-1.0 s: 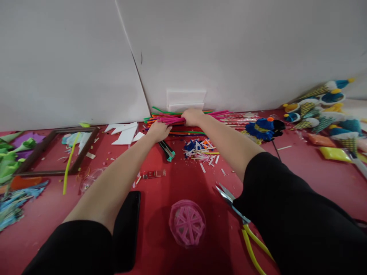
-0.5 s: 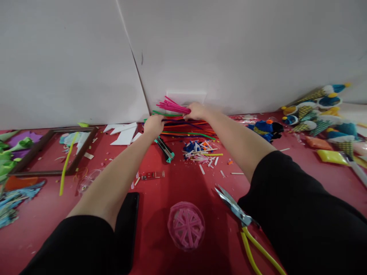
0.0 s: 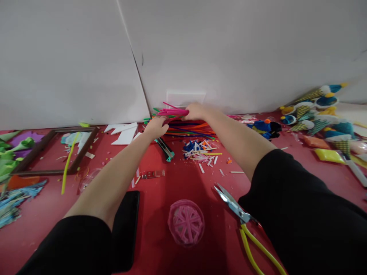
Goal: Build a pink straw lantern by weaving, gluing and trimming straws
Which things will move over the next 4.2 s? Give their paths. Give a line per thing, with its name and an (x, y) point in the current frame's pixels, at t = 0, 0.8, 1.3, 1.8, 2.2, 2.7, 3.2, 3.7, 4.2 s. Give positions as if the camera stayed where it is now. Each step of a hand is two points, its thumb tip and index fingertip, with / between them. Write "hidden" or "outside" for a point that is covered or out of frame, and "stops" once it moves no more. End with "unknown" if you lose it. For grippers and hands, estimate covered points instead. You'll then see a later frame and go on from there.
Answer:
bunch of magenta pipe cleaners: (187, 113) (183, 118) (194, 100) (202, 96) (200, 100) (200, 104) (201, 107) (202, 109) (181, 111)
left hand: (166, 125)/(168, 122) (160, 122)/(159, 122) (169, 133)/(163, 115) (167, 127)/(163, 111) (168, 128)/(168, 117) (170, 126)/(168, 120) (175, 128)/(170, 112) (165, 127)/(168, 120) (153, 118)/(152, 121)
right hand: (182, 120)/(181, 117) (181, 123)/(182, 119) (190, 105)/(188, 102) (196, 103)/(199, 102) (194, 107)/(196, 104) (193, 113)/(195, 109) unknown

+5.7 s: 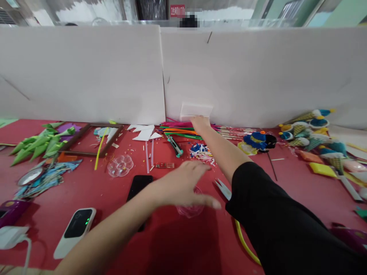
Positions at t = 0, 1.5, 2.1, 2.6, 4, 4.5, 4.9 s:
pink lantern frame: (190, 205) (188, 186) (192, 188) (193, 190) (196, 184) stops
single magenta pipe cleaner: hidden (217, 203) (208, 210) stops
left hand: (217, 205)/(210, 170) (190, 203)/(181, 173) (187, 203)/(185, 184) (185, 191)/(185, 193) (187, 196)/(190, 192) (188, 196)/(188, 198) (188, 197)/(193, 194)
right hand: (187, 129)/(189, 123) (207, 193)/(207, 174) (203, 198)/(202, 185) (203, 198)/(202, 189) (209, 197)/(203, 192) (208, 197)/(204, 193) (208, 198)/(204, 195)

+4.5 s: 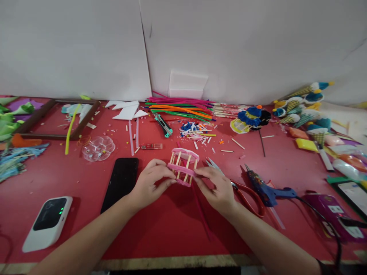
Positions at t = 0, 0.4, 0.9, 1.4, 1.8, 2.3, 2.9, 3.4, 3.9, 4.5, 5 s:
pink lantern frame: (183, 167) (184, 166) (185, 166) (186, 166) (177, 176) (173, 169) (175, 169) (176, 168) (178, 176) (175, 180) (176, 179)
left hand: (174, 179)/(175, 180) (175, 179)/(180, 176) (175, 179)/(180, 179) (172, 179)/(162, 150) (180, 195)/(174, 157) (172, 187)/(167, 154) (166, 172)/(176, 163) (163, 169)/(178, 162) (178, 197)/(179, 157) (176, 207)/(176, 165) (179, 206)/(174, 163)
right hand: (197, 178)/(192, 174) (196, 179)/(191, 177) (195, 180)/(190, 177) (198, 172)/(198, 167) (194, 184)/(192, 173) (189, 184)/(190, 168) (188, 187)/(184, 172) (193, 182)/(185, 181) (196, 187)/(192, 181) (194, 194)/(194, 187) (191, 194)/(189, 190)

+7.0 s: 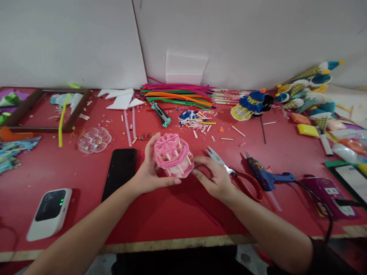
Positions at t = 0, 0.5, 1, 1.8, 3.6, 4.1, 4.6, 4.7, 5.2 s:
pink lantern frame: (174, 156) (158, 142) (157, 142) (159, 138) stops
single magenta pipe cleaner: (184, 189) (183, 192) (188, 178) (197, 177) (208, 169) (209, 171) (215, 174) (214, 173) (195, 171)
left hand: (180, 183)/(161, 132) (168, 161)/(148, 133) (161, 157)/(146, 132) (156, 152)/(145, 135) unknown
right hand: (192, 172)/(188, 163) (179, 210)/(172, 197) (182, 183)/(182, 178) (191, 173)/(195, 175) (200, 157)/(203, 154) (199, 157)/(202, 154) (203, 155)/(207, 154) (203, 158)/(206, 156) (187, 171)/(188, 168)

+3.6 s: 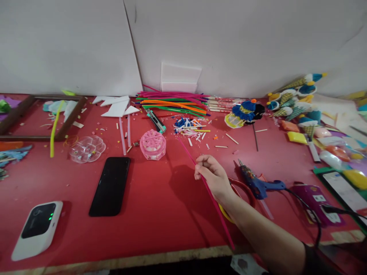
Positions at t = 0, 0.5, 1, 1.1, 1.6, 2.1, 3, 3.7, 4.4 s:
single magenta pipe cleaner: (203, 180) (204, 182) (208, 185) (207, 183) (190, 182) (191, 212) (209, 163) (177, 177) (173, 198)
right hand: (195, 166)/(198, 163) (195, 167)/(197, 164) (198, 165)/(202, 164) (198, 169)/(201, 167) (182, 181)/(184, 178) (187, 213)/(191, 205) (205, 165)/(201, 167) (200, 163)/(196, 171) (189, 176)/(186, 177)

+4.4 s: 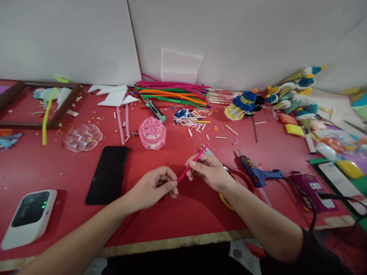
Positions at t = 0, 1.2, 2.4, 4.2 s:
single magenta pipe cleaner: (172, 185) (150, 198) (147, 206) (145, 205)
left hand: (180, 183)/(173, 185) (179, 180)/(174, 173) (182, 182)/(180, 168) (172, 171)/(173, 166)
right hand: (189, 162)/(185, 165) (184, 170)/(187, 158) (191, 166)/(189, 170) unknown

